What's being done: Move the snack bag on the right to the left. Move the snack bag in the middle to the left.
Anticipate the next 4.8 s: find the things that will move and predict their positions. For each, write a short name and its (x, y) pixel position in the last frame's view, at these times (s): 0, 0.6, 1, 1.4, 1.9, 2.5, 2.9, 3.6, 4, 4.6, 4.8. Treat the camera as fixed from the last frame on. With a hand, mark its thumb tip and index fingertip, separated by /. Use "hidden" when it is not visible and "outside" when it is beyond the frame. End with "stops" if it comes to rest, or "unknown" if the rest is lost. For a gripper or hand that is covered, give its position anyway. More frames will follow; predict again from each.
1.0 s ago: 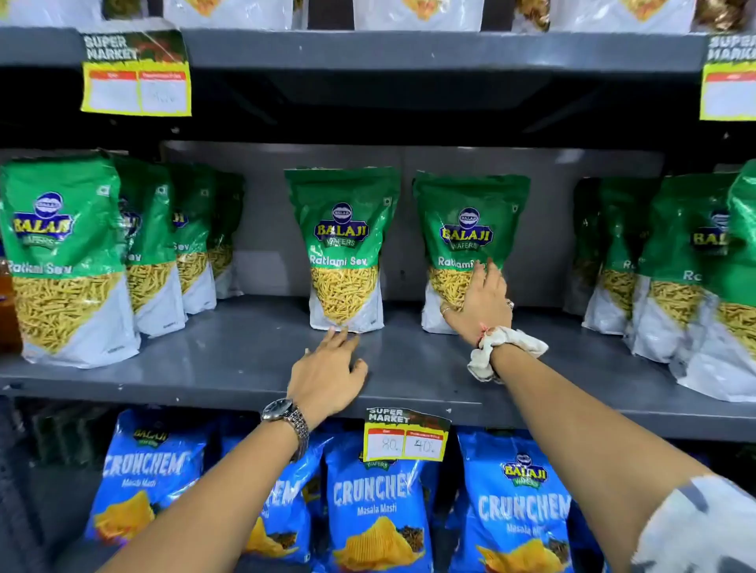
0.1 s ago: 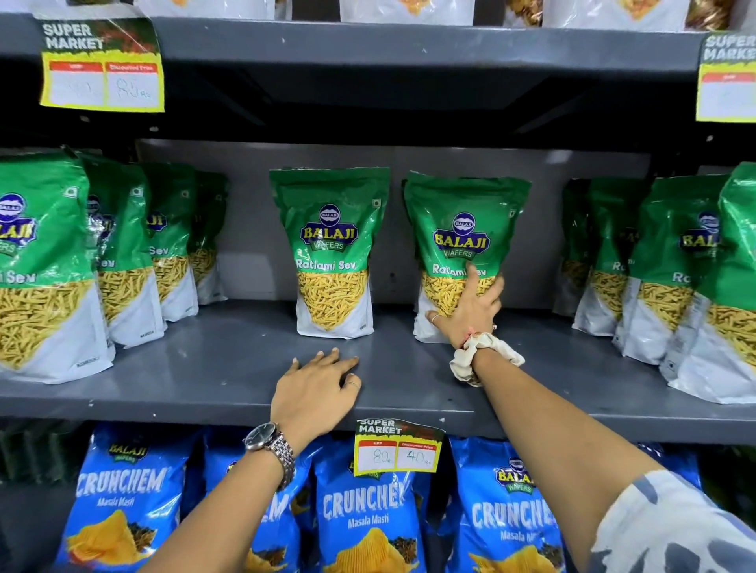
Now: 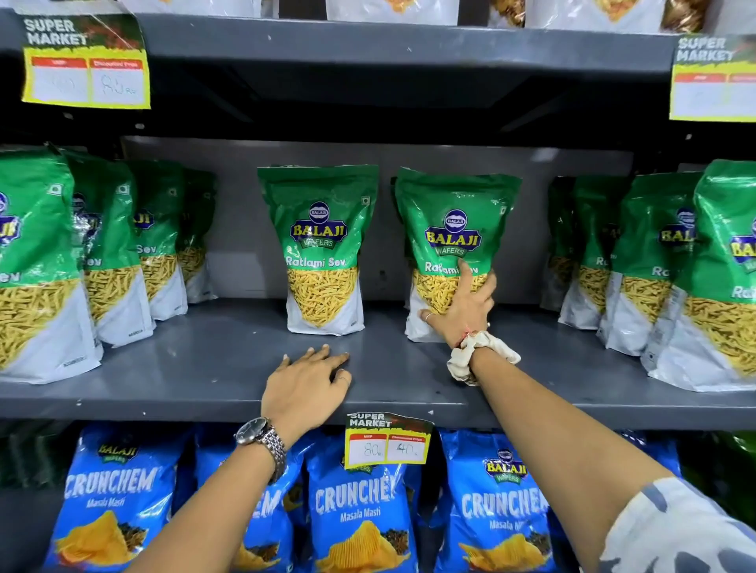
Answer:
green Balaji Ratlami Sev bag: (452, 255) (476, 267) (482, 269) (483, 270) stops
green Balaji Ratlami Sev bag: (321, 249) (321, 249) (321, 249) (321, 249) (321, 249) (321, 249) (321, 249) (318, 248) (313, 250) (290, 263) (286, 266)
left hand: (343, 367)/(349, 348) (344, 369)/(349, 350) (343, 368)/(349, 350) (344, 368)/(350, 350) (343, 369)/(350, 351) (282, 365)/(287, 363) (218, 360)/(225, 358) (219, 368)/(238, 346) stops
right hand: (421, 314)/(461, 262) (441, 337)/(487, 275) (444, 344)/(492, 278) (442, 346)/(495, 281) (447, 346)/(500, 280) (415, 330)/(448, 283) (315, 311)/(342, 274) (288, 300)/(354, 255) (282, 309)/(349, 254) (251, 344)/(335, 269) (248, 353)/(333, 272)

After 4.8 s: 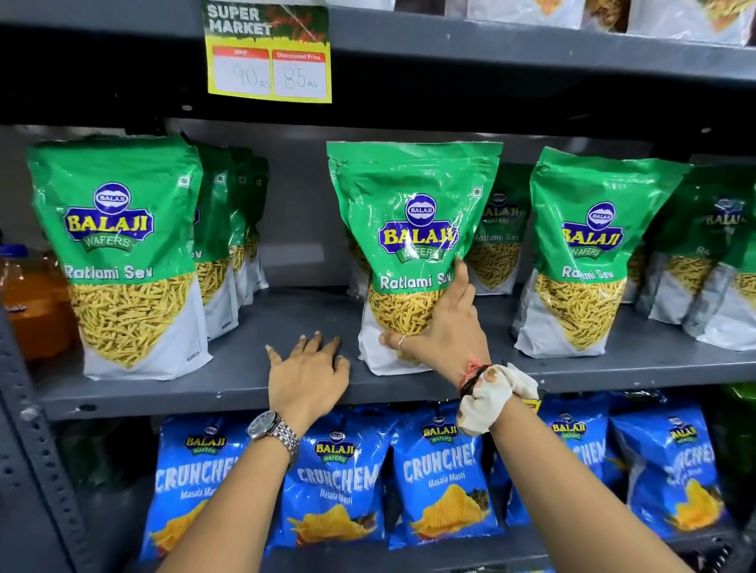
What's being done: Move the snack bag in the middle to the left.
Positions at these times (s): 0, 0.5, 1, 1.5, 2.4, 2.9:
right hand: (382, 338)/(454, 259) (385, 348)/(465, 265) (383, 345)/(464, 264) (369, 330)/(448, 259) (386, 334)/(447, 261) (381, 331)/(433, 266)

